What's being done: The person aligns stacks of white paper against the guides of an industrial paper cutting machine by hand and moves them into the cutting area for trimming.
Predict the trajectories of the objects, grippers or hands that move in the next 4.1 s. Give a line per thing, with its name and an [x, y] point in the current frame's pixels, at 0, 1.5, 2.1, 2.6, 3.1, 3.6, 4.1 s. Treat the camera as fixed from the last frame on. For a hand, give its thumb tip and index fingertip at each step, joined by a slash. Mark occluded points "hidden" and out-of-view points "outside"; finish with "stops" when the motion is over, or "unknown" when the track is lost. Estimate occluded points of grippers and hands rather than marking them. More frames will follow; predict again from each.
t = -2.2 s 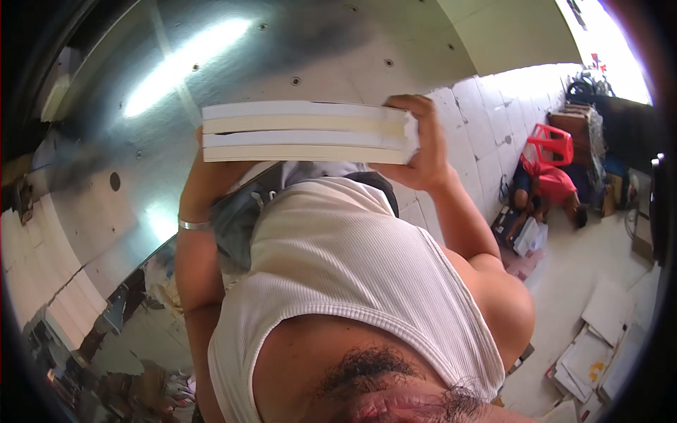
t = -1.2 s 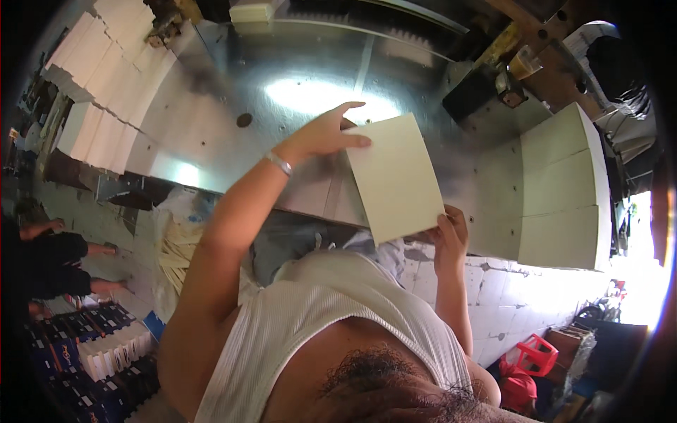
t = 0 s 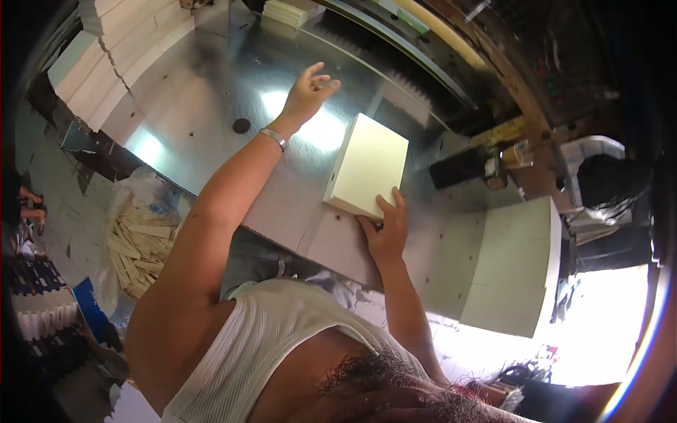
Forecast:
stack of white and cream paper: [367, 167] [322, 29] [330, 30] [334, 30] [332, 31] [335, 29] [329, 27]
left hand: [341, 88]/[324, 66] [320, 73]/[310, 69] [317, 73]/[309, 68] [317, 73]/[309, 70] [317, 74]/[310, 70] [324, 73]/[318, 67] [302, 55]/[300, 59]
right hand: [362, 215]/[379, 197] [332, 42]/[352, 28] [341, 39]/[353, 41] [343, 37]/[356, 40] [337, 44]/[352, 39] [332, 52]/[374, 41] [293, 123]/[306, 95]

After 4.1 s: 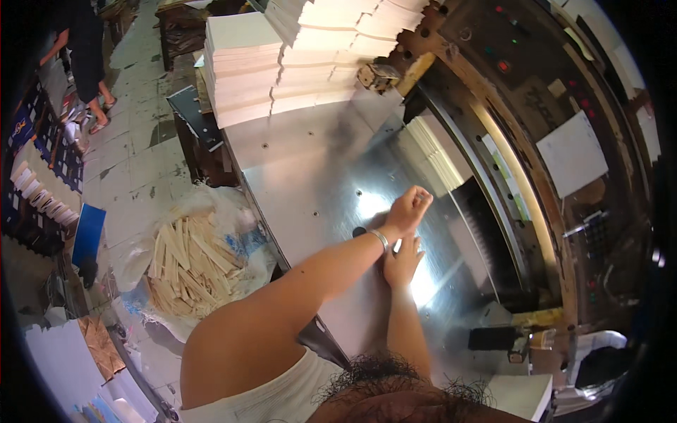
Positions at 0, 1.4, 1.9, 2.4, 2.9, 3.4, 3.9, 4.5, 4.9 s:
stack of white and cream paper with black edge mark: [243, 38] [238, 45] [236, 42] [222, 48] [229, 158] [317, 270] [376, 314] [374, 353] [386, 335]
left hand: [431, 197]/[426, 197] [204, 51]/[206, 59] [212, 41]/[210, 57] [194, 44]/[197, 51] [163, 192]/[190, 179] [260, 269]/[275, 267] [315, 307]/[356, 315] [337, 325]/[348, 291] [350, 327]/[360, 295]

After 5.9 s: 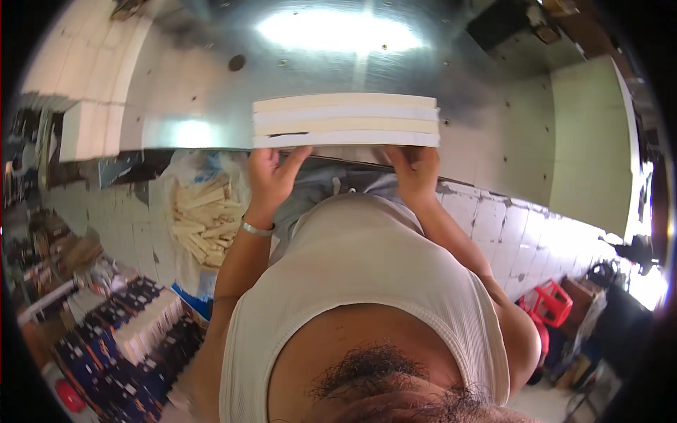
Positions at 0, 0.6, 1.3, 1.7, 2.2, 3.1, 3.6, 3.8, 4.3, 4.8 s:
stack of white and cream paper with black edge mark: [345, 121] [351, 117] [358, 126] [362, 120] [375, 135] [387, 129] [375, 129] [376, 128] [375, 133] [385, 132]
left hand: [305, 148]/[294, 125] [320, 144]/[300, 106] [317, 142]/[307, 118] [322, 147]/[314, 113] [331, 154]/[323, 118] [338, 154]/[333, 112] stops
right hand: [385, 147]/[395, 125] [383, 145]/[391, 113] [394, 151]/[395, 129] [387, 159]/[395, 135] [398, 165]/[403, 146] [402, 162]/[410, 140] [399, 163]/[406, 146] [398, 164]/[405, 147] [402, 165]/[408, 149] [440, 178]/[459, 129]

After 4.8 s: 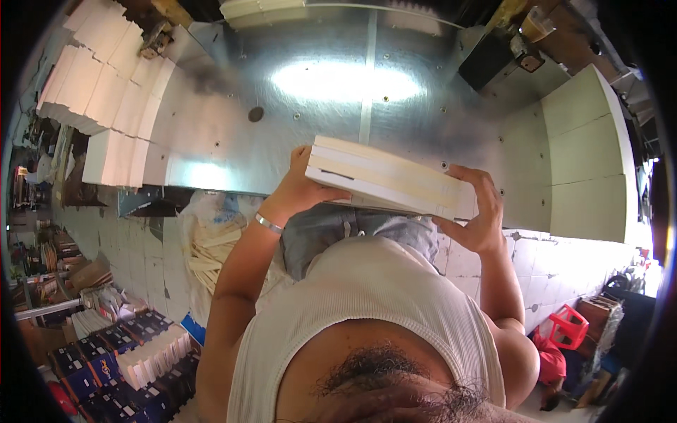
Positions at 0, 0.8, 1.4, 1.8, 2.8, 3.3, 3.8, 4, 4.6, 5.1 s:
stack of white and cream paper with black edge mark: [390, 178] [387, 181] [396, 160] [397, 159] [374, 141] [344, 69] [321, 1] outside outside outside
left hand: [346, 199]/[345, 161] [332, 191]/[332, 155] [352, 127]/[338, 87] [351, 113]/[314, 82] [338, 132]/[306, 99] [317, 53]/[285, 41] [329, 52]/[301, 41] [330, 55]/[303, 42] [334, 58]/[312, 43] [333, 60]/[311, 45]
right hand: [440, 217]/[454, 170] [440, 218]/[448, 176] [458, 176]/[464, 154] [453, 173]/[460, 161] [403, 203]/[407, 165] [387, 122]/[386, 98] [354, 25]/[356, 8] [346, 14]/outside [346, 5]/outside [346, 3]/outside

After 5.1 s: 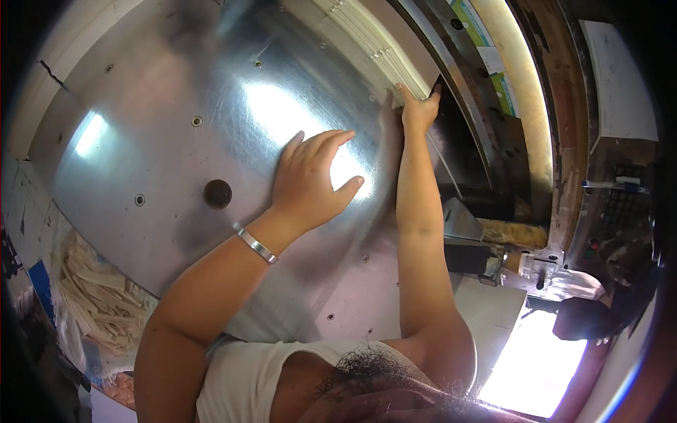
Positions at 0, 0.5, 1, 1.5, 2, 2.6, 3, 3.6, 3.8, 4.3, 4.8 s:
right hand: [401, 86]/[435, 84] [404, 86]/[425, 80] [399, 91]/[421, 79] [395, 90]/[420, 80] [399, 84]/[423, 81] [403, 84]/[428, 86] [360, 155]/[384, 135] [332, 226]/[352, 197] [329, 226]/[349, 198] stops

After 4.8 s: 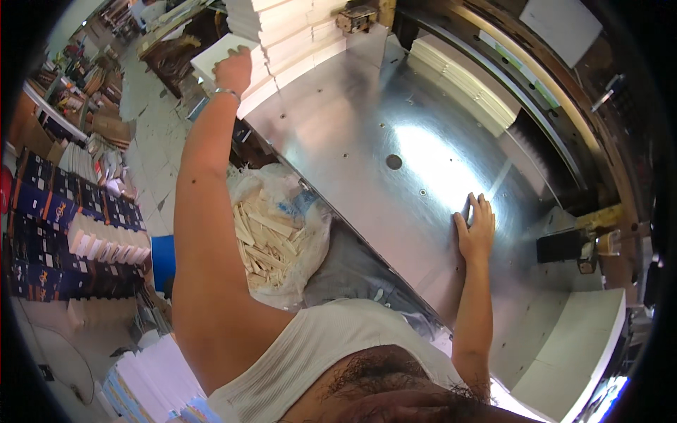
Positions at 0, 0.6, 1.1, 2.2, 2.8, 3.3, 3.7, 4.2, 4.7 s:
stack of white and cream paper: [225, 62] [204, 76] [407, 225] [443, 271] [432, 276] [431, 272] [431, 273] [417, 275] [406, 274]
left hand: [241, 63]/[239, 49] [198, 89]/[176, 77] [326, 207]/[345, 188] [409, 270]/[411, 251] [406, 269]/[413, 251] [402, 273]/[410, 253] [398, 277]/[407, 258] [383, 276]/[393, 256] [374, 269]/[385, 248]
right hand: [459, 217]/[474, 196] [459, 215]/[476, 196] [478, 237]/[460, 209] [444, 298]/[467, 288] [443, 297]/[463, 284] [434, 301]/[467, 279] [430, 303]/[452, 284] [432, 296]/[448, 278] [426, 295]/[453, 273]

